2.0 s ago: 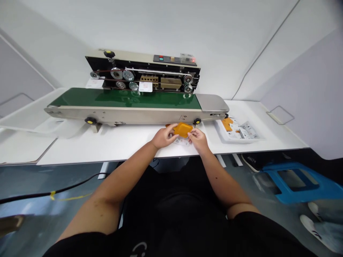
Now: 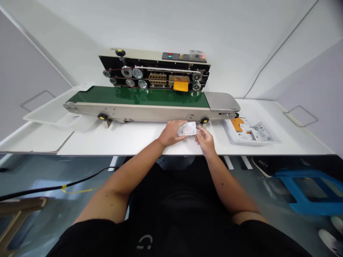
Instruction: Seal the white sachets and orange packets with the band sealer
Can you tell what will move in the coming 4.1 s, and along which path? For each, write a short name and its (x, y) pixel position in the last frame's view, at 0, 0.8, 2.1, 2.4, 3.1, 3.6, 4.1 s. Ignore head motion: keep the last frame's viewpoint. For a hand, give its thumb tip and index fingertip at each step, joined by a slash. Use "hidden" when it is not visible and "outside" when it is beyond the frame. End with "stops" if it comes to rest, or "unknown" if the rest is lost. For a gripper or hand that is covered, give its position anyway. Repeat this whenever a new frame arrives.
white sachet: (188, 128) (190, 132) (188, 86) stops
orange packet: hidden hidden (182, 134) (183, 134) (189, 130) (200, 118) (207, 94)
left hand: (187, 137)/(187, 122) (187, 140)/(188, 132) (184, 138)/(187, 130) (184, 139)/(186, 131) (186, 136)/(186, 137) (185, 135)/(184, 127) (184, 134)/(183, 130)
right hand: (196, 132)/(196, 128) (191, 135)/(190, 134) (208, 99)/(210, 97) (194, 135)/(194, 131) (190, 135)/(187, 134) (204, 120)/(204, 120) (210, 88)/(212, 84)

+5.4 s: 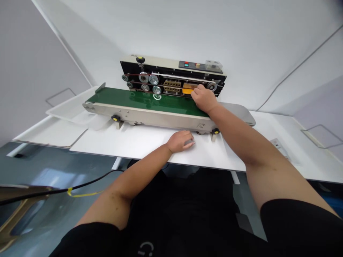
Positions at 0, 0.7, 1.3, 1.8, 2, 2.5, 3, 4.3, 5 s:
orange packet: (188, 90) (172, 91) (221, 97) (202, 95) stops
orange packet: hidden hidden hidden hidden hidden hidden hidden (252, 134) (272, 118)
right hand: (195, 96)/(193, 98) (181, 96)/(182, 101) (229, 102)/(229, 109) (219, 102)/(219, 98) (263, 108)/(262, 103) unknown

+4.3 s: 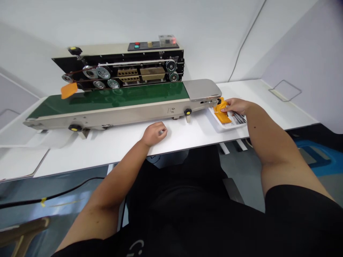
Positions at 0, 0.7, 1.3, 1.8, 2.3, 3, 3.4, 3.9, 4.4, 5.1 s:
orange packet: (221, 107) (234, 86) (181, 116) (162, 132) (154, 125) (169, 78) (162, 78) (36, 100) stops
white sachet: hidden hidden hidden hidden hidden (171, 127) (171, 127) (168, 128) (169, 129) (166, 82)
left hand: (166, 130)/(165, 133) (166, 130)/(165, 133) (167, 135)/(165, 126) (162, 133)/(165, 131) (156, 124)/(156, 121) (162, 130)/(161, 126) (163, 131)/(162, 129) (166, 132)/(170, 125) (166, 133)/(169, 125) (163, 130)/(164, 126)
right hand: (220, 112)/(218, 108) (230, 94)/(232, 89) (192, 113)/(191, 112) (174, 131)/(168, 129) (169, 135)/(166, 130) (188, 82)/(187, 83) (179, 78)/(180, 77) (175, 131)/(171, 125) (178, 130)/(171, 126) (190, 83)/(191, 86)

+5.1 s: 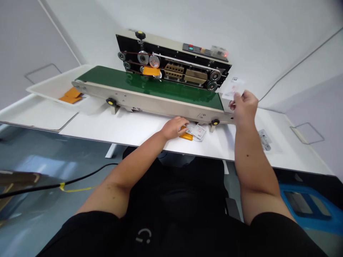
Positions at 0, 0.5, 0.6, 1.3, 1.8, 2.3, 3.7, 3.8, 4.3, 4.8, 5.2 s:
orange packet: (186, 136) (186, 136) (186, 136) (186, 136) (186, 136) (186, 136) (192, 132) (192, 132) (190, 117) (208, 128) (229, 87)
white sachet: (234, 89) (212, 85) (208, 84) (208, 84) (208, 84) (208, 84) (208, 84) (208, 84) hidden hidden hidden
white sachet: (196, 131) (196, 131) (196, 131) (195, 127) (191, 124) (216, 102) (183, 80) stops
left hand: (187, 129)/(188, 125) (188, 131)/(188, 128) (188, 135)/(190, 128) (188, 124)/(187, 126) (181, 119)/(182, 120) (187, 130)/(189, 121) (189, 129)/(189, 130) (189, 129)/(188, 129) (187, 124)/(185, 120) (192, 136)/(191, 132) (191, 133)/(190, 130)
right hand: (231, 95)/(231, 98) (221, 87)/(222, 89) (223, 93)/(221, 93) (194, 137)/(195, 128) (198, 135)/(199, 125) (218, 100)/(218, 101) (196, 135)/(194, 135) (197, 135)/(196, 135) (197, 134)/(197, 127) (203, 129)/(203, 130) (229, 90)/(228, 90)

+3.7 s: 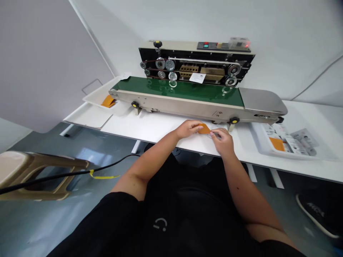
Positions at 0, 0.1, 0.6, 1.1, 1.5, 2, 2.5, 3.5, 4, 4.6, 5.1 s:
orange packet: (204, 129) (204, 129) (202, 114) (218, 124) (246, 80) (131, 74) stops
white sachet: (215, 131) (215, 131) (215, 131) (215, 131) (215, 131) (215, 131) (210, 135) (217, 124) (247, 81) (220, 77) (220, 77)
white sachet: hidden hidden hidden hidden (213, 135) (213, 135) (213, 135) (213, 135) (213, 135) (213, 136) (207, 119)
left hand: (203, 127)/(204, 128) (203, 127)/(203, 127) (201, 122)/(200, 117) (207, 134)/(206, 130) (205, 130)/(204, 128) (206, 130)/(204, 128) (206, 141)/(210, 130) (207, 134)/(210, 134) (205, 143)/(216, 135) (206, 143)/(216, 138) (207, 122)/(204, 122)
right hand: (211, 133)/(210, 133) (212, 133)/(211, 133) (212, 132)/(212, 125) (219, 127)/(219, 127) (252, 82)/(250, 83) (224, 117)/(222, 113) (212, 138)/(206, 132) (214, 130)/(213, 126) (248, 85)/(249, 85) (219, 130)/(218, 127) (222, 131)/(221, 128)

